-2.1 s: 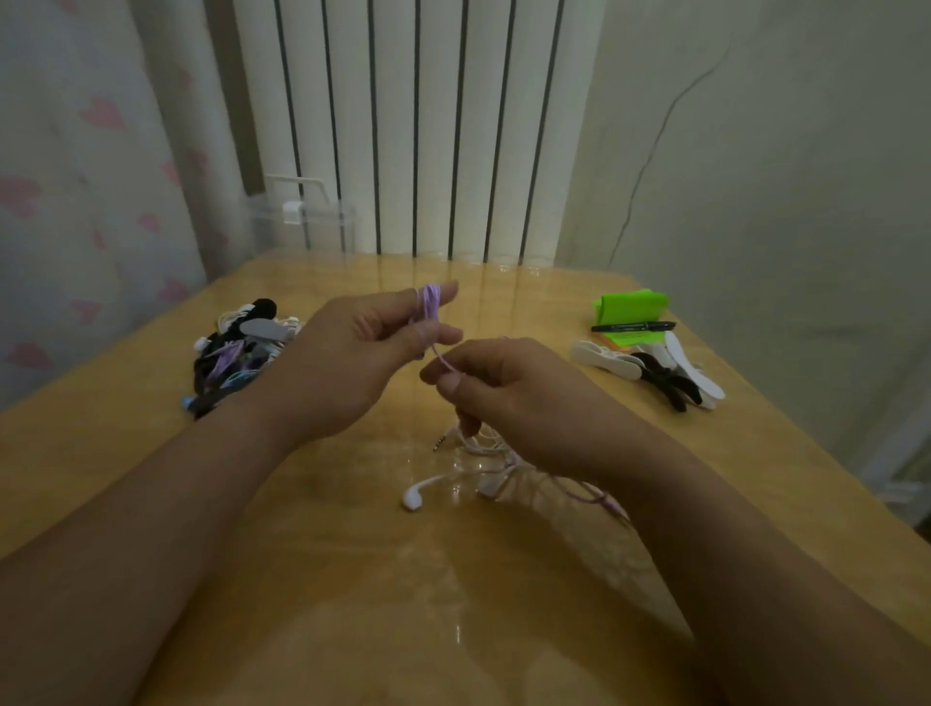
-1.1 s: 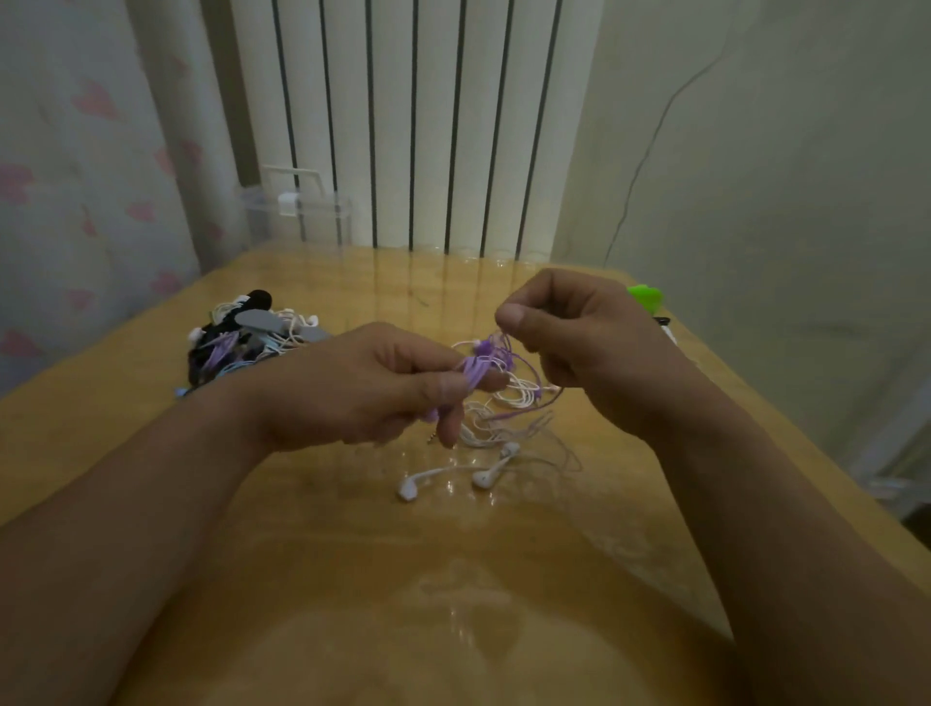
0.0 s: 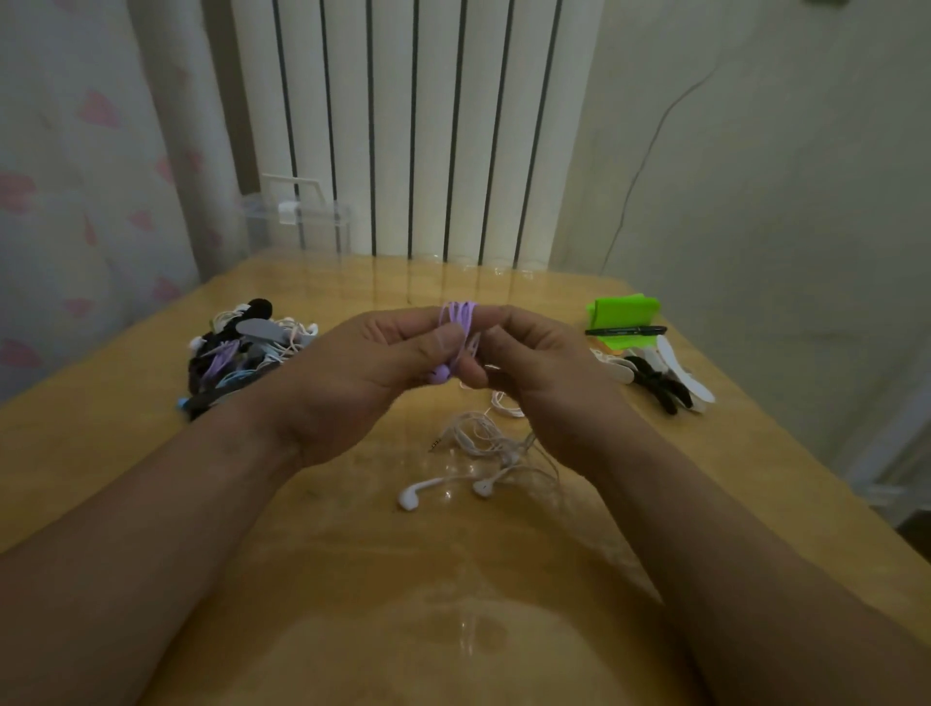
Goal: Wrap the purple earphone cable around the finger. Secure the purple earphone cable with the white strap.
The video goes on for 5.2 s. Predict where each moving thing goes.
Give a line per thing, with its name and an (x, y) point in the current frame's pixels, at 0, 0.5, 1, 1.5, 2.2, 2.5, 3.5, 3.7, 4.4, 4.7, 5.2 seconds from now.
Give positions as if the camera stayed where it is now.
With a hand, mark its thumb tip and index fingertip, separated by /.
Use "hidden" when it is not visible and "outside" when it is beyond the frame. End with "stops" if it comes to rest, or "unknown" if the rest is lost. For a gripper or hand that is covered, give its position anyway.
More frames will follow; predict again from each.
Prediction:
purple earphones: (455, 335) (454, 329) (472, 324) (435, 298) (455, 309) (464, 315) (491, 311) (469, 323) (462, 339) (469, 340) (461, 337)
white cable strap: (614, 367) (614, 367) (582, 352) (575, 321) (515, 350) (516, 346) (536, 325) (520, 332) (530, 358) (539, 355) (510, 361)
black cable strap: (659, 384) (659, 384) (652, 401) (648, 413) (638, 433) stops
left hand: (452, 329)/(486, 361) (451, 330)/(482, 332) (472, 320)/(504, 326) (432, 287)/(459, 290) (450, 310)/(440, 333) (462, 318)/(442, 340) (488, 309)/(462, 346) (460, 282)/(473, 344) (449, 289)/(469, 358) (451, 293)/(476, 367) (455, 297)/(471, 341)
right hand: (485, 332)/(456, 330) (500, 350)/(466, 347) (579, 347)/(592, 349) (568, 331)/(588, 326) (498, 321)/(475, 352) (508, 311)/(493, 349) (518, 271)/(511, 312) (506, 282)/(502, 321) (489, 299)/(467, 346) (493, 295)/(480, 333) (485, 310)/(483, 347)

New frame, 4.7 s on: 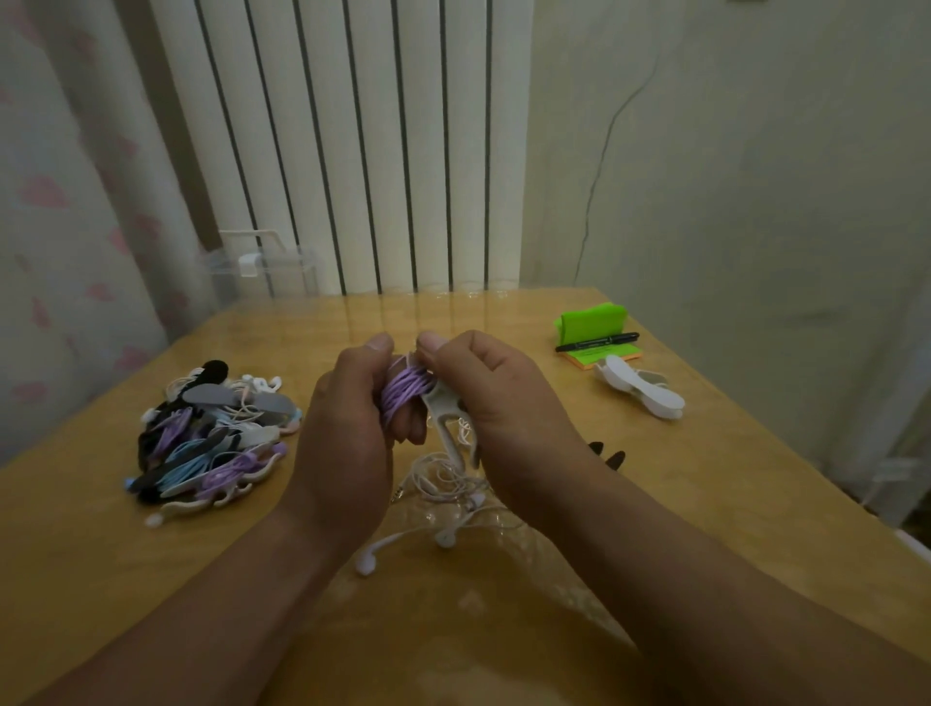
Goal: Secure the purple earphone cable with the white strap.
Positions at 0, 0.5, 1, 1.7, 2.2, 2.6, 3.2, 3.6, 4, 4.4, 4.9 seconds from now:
purple earphones: (403, 389) (397, 385) (394, 404) (393, 411) (391, 412) (397, 398) (405, 379) (405, 384) (401, 397) (418, 398) (399, 378)
white cable strap: (447, 410) (431, 417) (427, 428) (426, 435) (412, 402) (446, 415) (463, 435) (484, 393) (479, 407) (486, 409) (507, 390)
left hand: (378, 342)/(409, 418) (386, 344)/(406, 389) (368, 327)/(417, 387) (370, 325)/(417, 385) (371, 346)/(443, 370) (440, 362)/(440, 402) (388, 349)/(396, 379) (393, 344)/(464, 371) (395, 353)/(450, 390) (410, 357)/(432, 405) (378, 347)/(396, 368)
right hand: (423, 339)/(417, 378) (418, 354)/(426, 390) (409, 366)/(419, 393) (397, 376)/(427, 403) (393, 384)/(417, 397) (439, 345)/(439, 380) (457, 407)/(433, 427) (424, 374)/(416, 389) (422, 389)/(410, 395) (436, 386)/(432, 403) (481, 343)/(456, 373)

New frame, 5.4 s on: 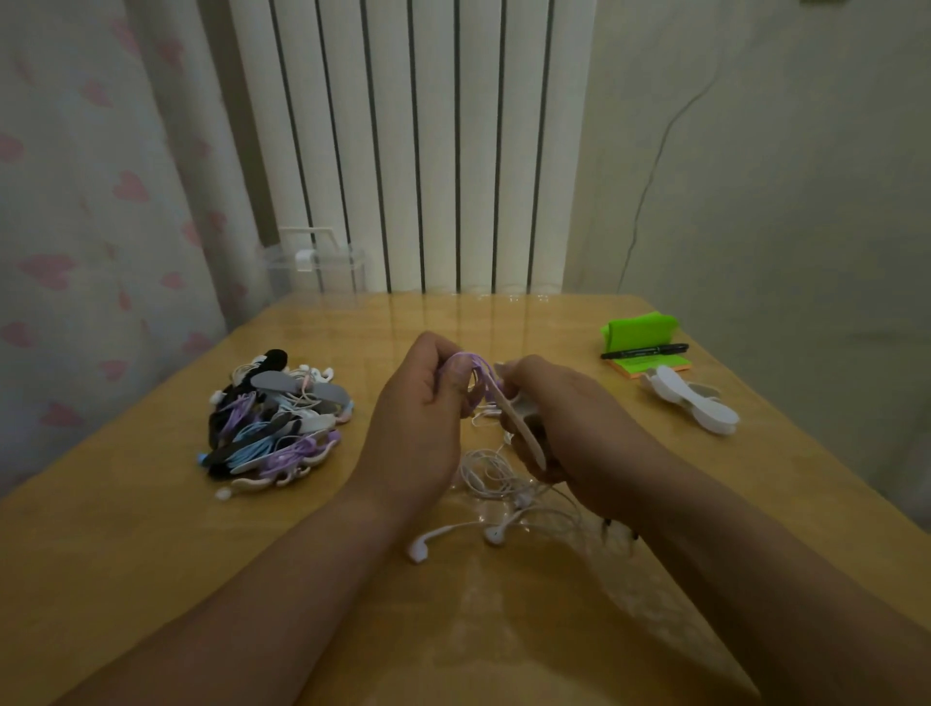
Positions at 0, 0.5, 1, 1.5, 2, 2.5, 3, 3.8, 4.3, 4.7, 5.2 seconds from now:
purple earphones: (471, 376) (482, 380) (514, 379) (504, 395) (480, 421) (480, 418) (478, 406) (476, 387) (474, 376) (503, 391) (482, 382)
white cable strap: (514, 421) (521, 417) (532, 408) (513, 371) (492, 373) (502, 376) (508, 393) (506, 390) (500, 358) (519, 374) (496, 353)
left hand: (462, 354)/(474, 376) (485, 369)/(493, 387) (524, 375)/(539, 383) (488, 347)/(515, 362) (468, 340)/(506, 377) (474, 366)/(520, 384) (478, 379)/(486, 385) (496, 365)/(502, 377) (458, 355)/(493, 359) (507, 396)/(510, 387) (475, 371)/(507, 379)
right hand: (507, 378)/(485, 401) (511, 389)/(494, 407) (537, 342)/(519, 371) (535, 382)/(516, 387) (489, 378)/(479, 386) (489, 375)/(490, 392) (489, 390)/(500, 400) (479, 391)/(499, 377) (525, 366)/(515, 343) (536, 369)/(523, 332) (514, 383)/(517, 378)

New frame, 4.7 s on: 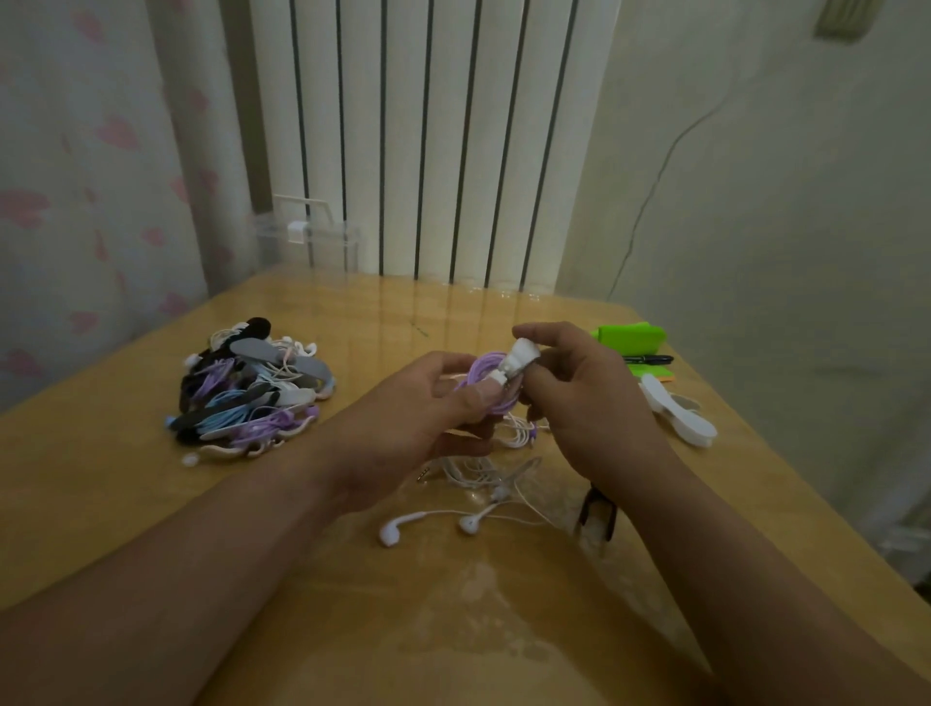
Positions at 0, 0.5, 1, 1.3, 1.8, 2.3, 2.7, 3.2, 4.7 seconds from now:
purple earphones: (492, 381) (472, 370) (468, 379) (456, 394) (463, 374) (465, 369) (458, 394) (458, 409) (367, 318)
white cable strap: (509, 365) (489, 342) (470, 364) (468, 375) (467, 357) (466, 351) (461, 376) (467, 396) (377, 329)
left hand: (497, 386)/(499, 378) (465, 358)/(497, 370) (490, 377)/(495, 355) (487, 387)/(496, 369) (481, 374)/(491, 366) (476, 365)/(483, 341) (480, 386)/(488, 371) (497, 402)/(506, 412) (380, 330)/(372, 320)
right hand: (527, 362)/(518, 324) (504, 374)/(508, 368) (507, 390)/(499, 392) (496, 401)/(489, 396) (528, 359)/(525, 332) (485, 388)/(481, 411) (493, 391)/(487, 389) (497, 377)/(503, 373) (577, 314)/(546, 358)

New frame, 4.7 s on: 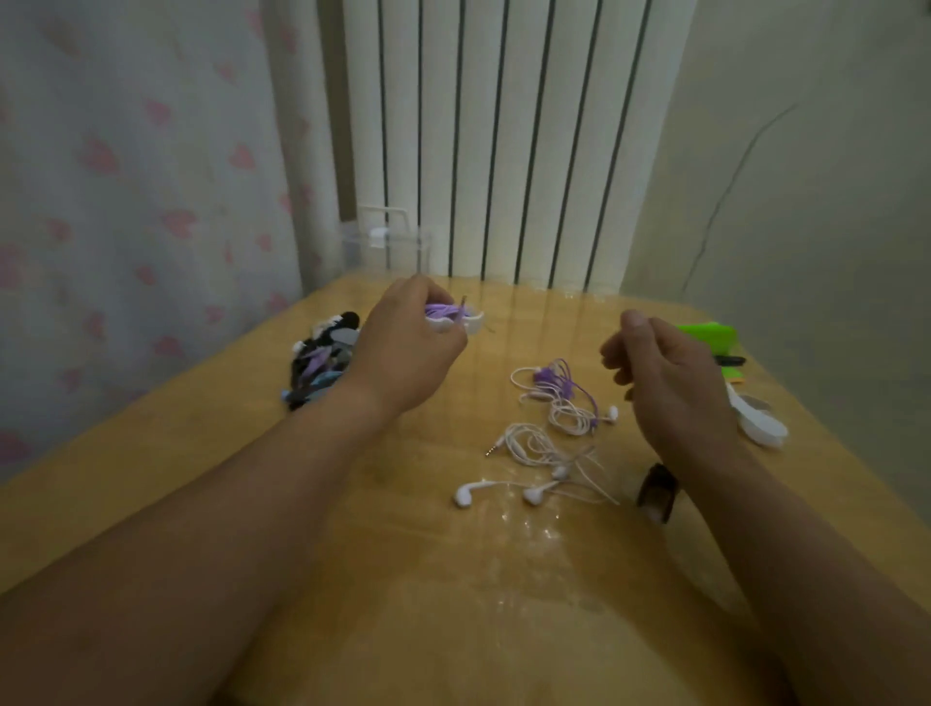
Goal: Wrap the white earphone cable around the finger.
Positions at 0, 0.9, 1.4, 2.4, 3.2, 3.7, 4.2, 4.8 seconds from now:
purple earphones: (447, 311) (340, 361) stops
white cable strap: (455, 322) (349, 362) stops
white earphones: (534, 457) (536, 418) (538, 394) (499, 443) (469, 459) (448, 461) (462, 421) (477, 416)
left hand: (457, 322)/(450, 313) (470, 353)/(461, 348) (537, 363)/(553, 378) (510, 362)/(509, 377) (530, 390)/(544, 396) (506, 361)/(536, 380) (476, 330)/(499, 351) (508, 391)/(513, 392)
right hand: (638, 310)/(607, 351) (532, 386)/(536, 393) (548, 361)/(540, 369) (536, 377)/(534, 383) (637, 299)/(641, 304) (561, 346)/(550, 368) (605, 336)/(616, 375) (580, 326)/(581, 358)

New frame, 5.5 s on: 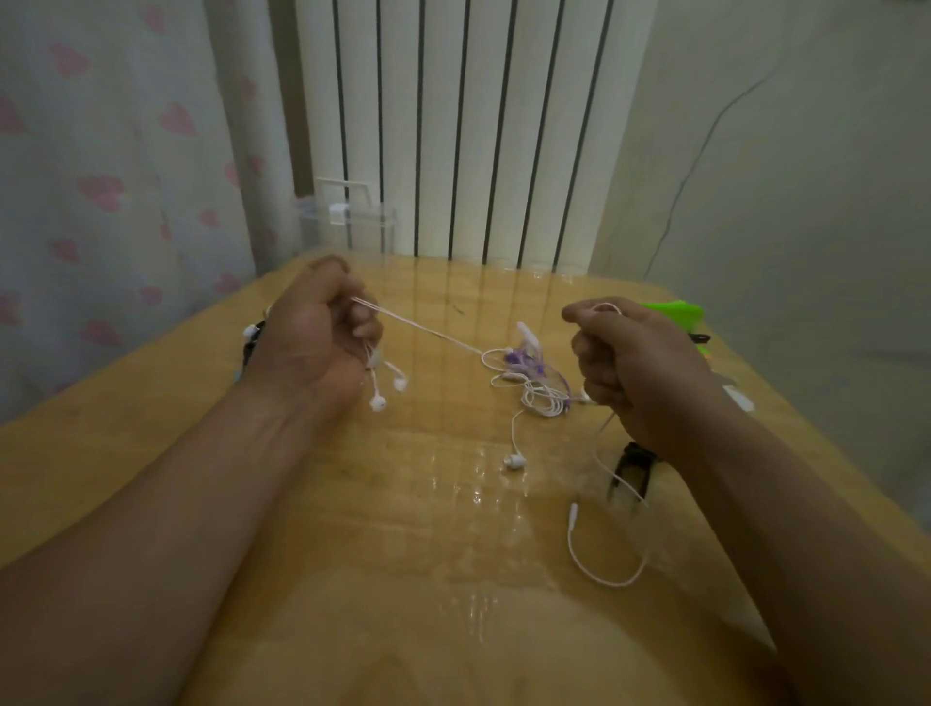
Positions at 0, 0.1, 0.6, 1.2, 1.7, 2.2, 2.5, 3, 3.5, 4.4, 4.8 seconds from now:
white earphones: (451, 341) (448, 347) (578, 402) (507, 437) (555, 379) (491, 461) (548, 472) (556, 514) (558, 467) (552, 476) (543, 474)
left hand: (361, 287)/(343, 280) (344, 293)/(340, 288) (565, 407)/(566, 418) (499, 356)/(495, 383) (472, 354)/(457, 393) (470, 319)/(452, 367) (483, 344)/(456, 383) (492, 386)/(490, 405) (492, 402)/(499, 427) (498, 394)/(545, 371) (489, 345)/(513, 285)
right hand: (583, 317)/(568, 317) (595, 310)/(578, 310) (617, 269)/(606, 272) (489, 359)/(481, 336) (646, 276)/(667, 297) (515, 361)/(482, 345) (501, 346)/(493, 389) (463, 354)/(459, 387) (561, 306)/(560, 341) (546, 322)/(534, 319) (505, 347)/(489, 366)

